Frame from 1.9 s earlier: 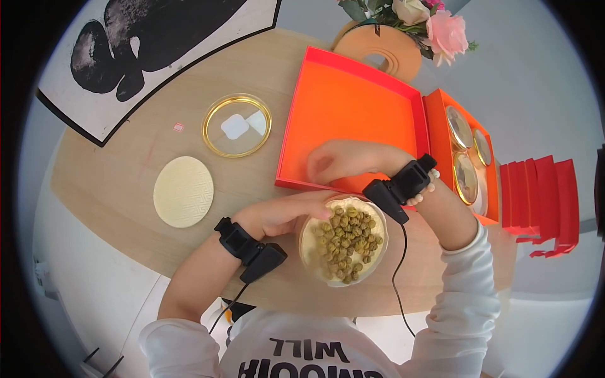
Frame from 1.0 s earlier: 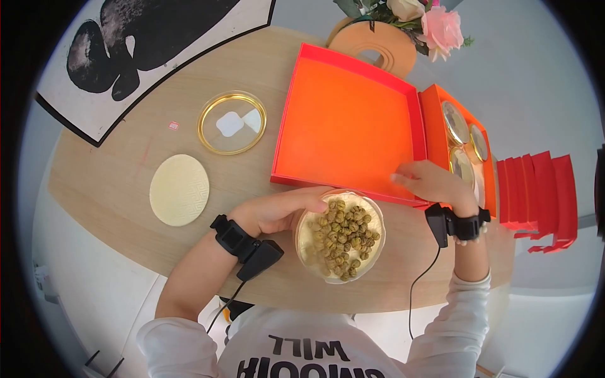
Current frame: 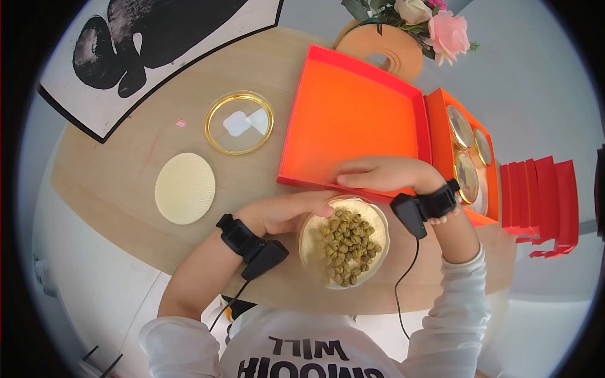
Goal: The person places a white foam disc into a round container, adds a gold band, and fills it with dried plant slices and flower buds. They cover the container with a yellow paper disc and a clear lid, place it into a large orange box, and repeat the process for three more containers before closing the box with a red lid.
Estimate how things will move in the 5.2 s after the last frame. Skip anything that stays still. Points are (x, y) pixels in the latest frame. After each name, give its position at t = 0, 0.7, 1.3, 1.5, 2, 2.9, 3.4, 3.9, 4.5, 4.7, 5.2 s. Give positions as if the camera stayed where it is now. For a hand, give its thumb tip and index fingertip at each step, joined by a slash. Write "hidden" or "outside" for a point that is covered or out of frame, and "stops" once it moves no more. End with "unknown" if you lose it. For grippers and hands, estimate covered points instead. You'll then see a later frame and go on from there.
round clear container of flower buds: (344, 242) (358, 242) (366, 254) (365, 250) (370, 251) (374, 255) (370, 249) (370, 244) (373, 245) (373, 247) (375, 254)
clear lid with gold rim: (238, 123) (238, 123) (238, 123) (238, 123) (239, 124) (373, 241) (362, 238) (360, 235) (362, 239) (362, 241) (366, 249)
left hand: (333, 211)/(350, 203) (339, 199)/(351, 198) (337, 220)/(329, 211) (274, 208)/(265, 177) (231, 166)/(233, 152) (346, 231)/(351, 222) (336, 235)/(328, 222) (344, 234)/(335, 214) (349, 239)/(354, 205) stops
right hand: (341, 180)/(336, 183) (352, 285)/(378, 215) (364, 284)/(377, 228) (364, 280)/(375, 227) (370, 271)/(379, 216) (407, 242)/(402, 209) (391, 234)/(394, 212) (389, 227)/(392, 214) (390, 226)/(389, 208) (391, 227)/(388, 209) (382, 254)/(395, 212)

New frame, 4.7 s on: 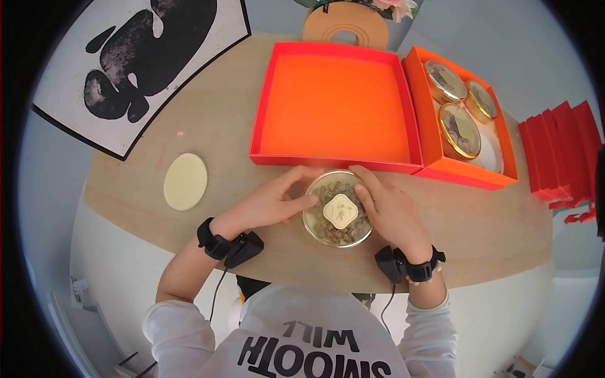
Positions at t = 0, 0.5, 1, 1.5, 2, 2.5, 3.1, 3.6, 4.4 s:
round clear container of flower buds: (338, 210) (340, 216) (337, 216) (335, 218) (334, 219) (328, 220) (324, 218) (326, 217) (326, 223)
clear lid with gold rim: (338, 209) (341, 216) (339, 216) (337, 218) (337, 219) (335, 218) (332, 216) (333, 216) (336, 221)
left hand: (315, 203)/(320, 173) (316, 206)/(324, 175) (318, 206)/(323, 181) (314, 210)/(322, 184) (316, 213)/(322, 184) (310, 245)/(326, 181) (307, 245)/(323, 179) (307, 242)/(324, 179) (309, 247)/(324, 183)
right hand: (361, 188)/(359, 171) (349, 216)/(359, 170) (334, 257)/(337, 197) (333, 260)/(336, 200) (332, 259)/(335, 202) (329, 256)/(335, 199) (326, 257)/(335, 198) (325, 255)/(334, 198) (323, 260)/(338, 204)

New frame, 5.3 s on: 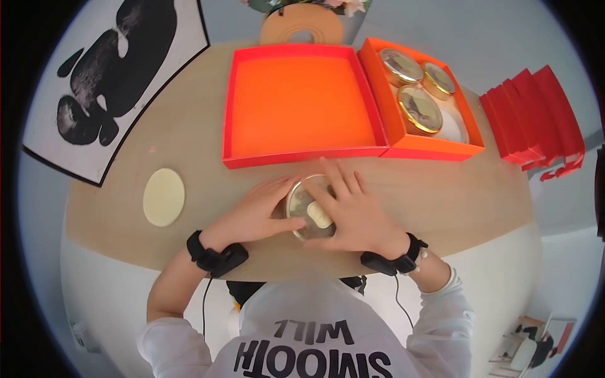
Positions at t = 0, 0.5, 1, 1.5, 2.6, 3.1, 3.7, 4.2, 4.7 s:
round clear container of flower buds: (315, 209) (321, 211) (362, 220) (465, 116) (457, 119) (475, 123) (475, 123) hidden hidden
clear lid with gold rim: (317, 209) (323, 211) (363, 220) (468, 111) (459, 115) (478, 119) (478, 119) hidden hidden
red box lid with orange interior: (300, 105) (300, 105) (300, 105) (300, 105) (300, 105) (300, 105) (301, 104) (430, 94) (443, 101)
left hand: (302, 224)/(302, 176) (295, 203)/(297, 181) (270, 200)/(276, 171) (214, 229)/(222, 196) (214, 220)/(224, 196) (215, 220)/(227, 197) (202, 260)/(217, 222) (275, 211)/(286, 168) (426, 141)/(400, 111)
right hand: (313, 239)/(308, 184) (313, 248)/(303, 190) (355, 254)/(346, 191) (456, 113)/(471, 95) (441, 112)/(458, 105) (351, 146)/(357, 117) (283, 162)/(293, 155) (516, 151)/(504, 124) (497, 157)/(495, 139)

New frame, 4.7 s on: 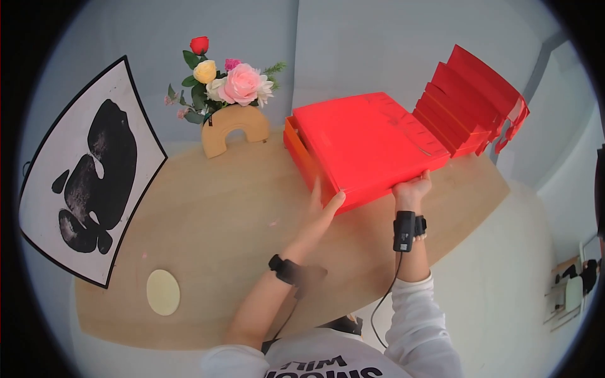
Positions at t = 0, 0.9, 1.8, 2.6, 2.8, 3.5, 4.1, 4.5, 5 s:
red box lid with orange interior: (366, 143) (359, 145) (347, 146) (318, 182) (311, 187) (310, 175) (303, 189) (297, 201) (298, 202)
left hand: (339, 194)/(318, 177) (346, 185)/(322, 171) (331, 191)/(310, 175) (276, 255)/(256, 226) (263, 259)/(243, 227) (237, 197)/(234, 185) (240, 184)/(235, 174) (221, 162)/(224, 162) (223, 152)/(232, 158)
right hand: (426, 168)/(419, 153) (420, 160)/(397, 176) (417, 152)/(413, 152) (400, 200)/(397, 201) (388, 198)/(381, 191) (369, 164)/(369, 145) (357, 156)/(357, 144) (343, 141)/(344, 133) (341, 137)/(341, 134)

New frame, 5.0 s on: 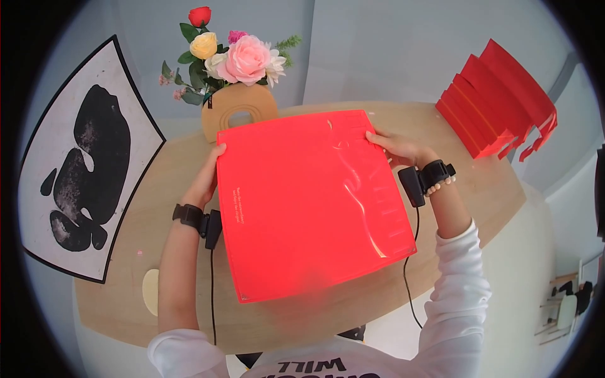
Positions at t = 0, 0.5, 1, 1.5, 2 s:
left hand: (222, 142)/(234, 146) (218, 178)/(228, 176) (227, 196)/(228, 179) (216, 177)/(225, 169) (230, 193)/(230, 178)
right hand: (366, 131)/(365, 125) (381, 176)/(378, 176) (387, 168)/(384, 172) (381, 147)/(377, 156) (383, 165)/(381, 170)

